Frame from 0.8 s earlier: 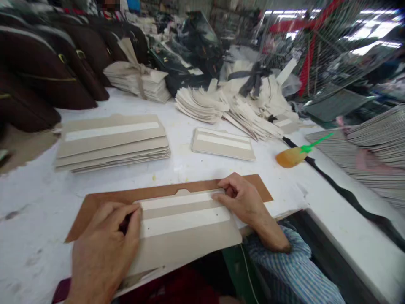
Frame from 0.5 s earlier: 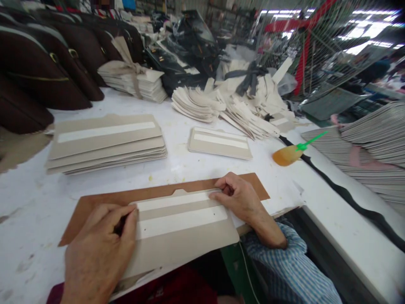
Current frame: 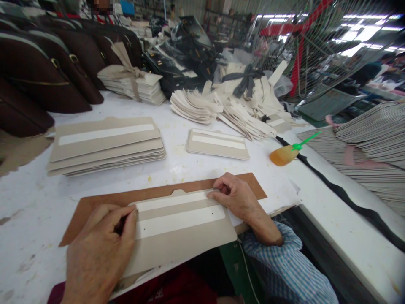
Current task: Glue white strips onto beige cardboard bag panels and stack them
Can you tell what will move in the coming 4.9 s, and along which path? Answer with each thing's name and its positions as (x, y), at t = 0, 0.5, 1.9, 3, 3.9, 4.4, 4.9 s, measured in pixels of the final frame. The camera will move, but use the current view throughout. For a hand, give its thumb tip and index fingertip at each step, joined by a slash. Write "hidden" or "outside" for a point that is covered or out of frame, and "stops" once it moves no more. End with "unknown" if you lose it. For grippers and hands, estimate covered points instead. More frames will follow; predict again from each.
beige cardboard panel with two white strips: (178, 227) (176, 227) (183, 226) (183, 226) (170, 227) (172, 230) (175, 233)
left hand: (130, 210)/(131, 211) (128, 208)/(129, 204) (164, 222)/(166, 210) (75, 250)/(86, 221) (142, 228)/(143, 212) unknown
right hand: (211, 194)/(216, 193) (243, 178)/(243, 188) (219, 199)/(206, 197) (237, 204)/(226, 201) (193, 209)/(191, 204) unknown

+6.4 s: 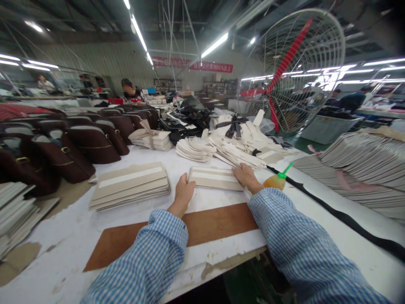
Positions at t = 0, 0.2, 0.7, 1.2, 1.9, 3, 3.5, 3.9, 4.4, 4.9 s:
beige cardboard panel with one white strip: (130, 179) (130, 179) (130, 179) (128, 183) (152, 207) (181, 246) (183, 251) stops
amber glue bottle with green nozzle: (276, 182) (276, 182) (276, 182) (276, 182) (276, 182) (276, 182) (276, 182) (258, 192) (225, 208) (192, 220)
left hand: (195, 174)/(190, 172) (197, 178)/(188, 173) (141, 209)/(137, 200) (126, 221)/(128, 212) (88, 253)/(76, 248) (182, 265)/(187, 251) (182, 263)/(188, 252) (180, 263)/(187, 254) (183, 267)/(188, 258) (188, 271)/(188, 266)
right hand: (231, 169)/(235, 167) (229, 171)/(233, 168) (168, 181)/(165, 178) (148, 183)/(150, 184) (190, 207)/(182, 202) (208, 273)/(204, 272) (275, 188)/(297, 181) unknown

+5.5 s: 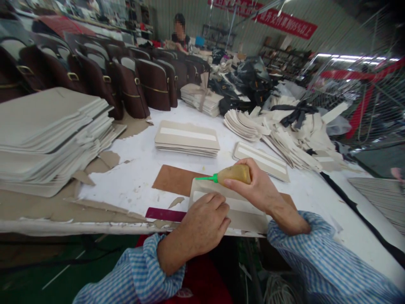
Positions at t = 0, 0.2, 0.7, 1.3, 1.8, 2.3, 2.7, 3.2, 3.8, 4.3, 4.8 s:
amber glue bottle with green nozzle: (234, 175) (231, 175) (227, 170) (230, 166) (223, 163) (235, 166) (244, 167) (249, 168) (277, 173) (312, 181) (337, 190)
left hand: (231, 219)/(227, 218) (231, 219)/(227, 218) (230, 219)/(228, 215) (229, 219)/(228, 214) (228, 219)/(229, 214) (229, 218)/(229, 213) (227, 218)/(229, 212) (227, 217)/(229, 211) stops
right hand: (223, 180)/(236, 169) (220, 179)/(232, 169) (218, 175)/(226, 165) (221, 170)/(226, 162) (214, 169)/(219, 158) (224, 171)/(230, 162) (230, 172)/(237, 163) (235, 173)/(240, 164) (252, 176)/(259, 169) (272, 181)/(281, 177) (290, 187)/(297, 182)

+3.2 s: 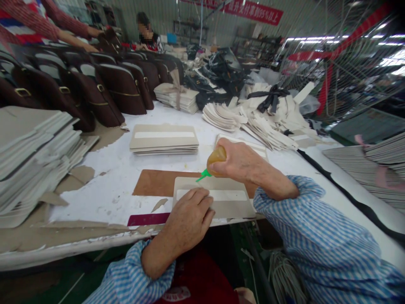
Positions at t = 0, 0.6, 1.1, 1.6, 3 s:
amber glue bottle with green nozzle: (216, 160) (235, 161) (255, 163) (272, 167) (251, 169)
right hand: (212, 166)/(217, 157) (229, 166)/(235, 158) (248, 168)/(256, 162) (266, 170)/(272, 165) (245, 170)/(250, 165)

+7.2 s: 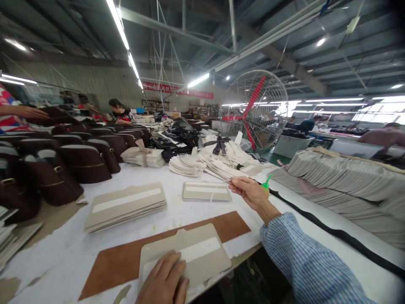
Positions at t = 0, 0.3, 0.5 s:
long white strip: (212, 183) (233, 198) (262, 231)
right hand: (231, 181)/(232, 180) (257, 204)/(257, 197) (285, 239)/(279, 233)

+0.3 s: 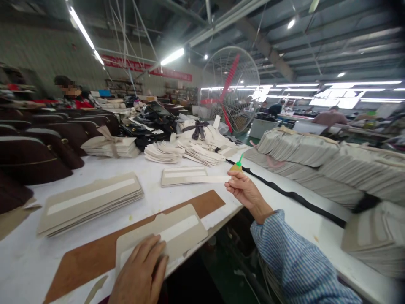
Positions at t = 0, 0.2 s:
long white strip: (208, 179) (233, 204)
right hand: (228, 182)/(229, 175) (250, 207)/(247, 203)

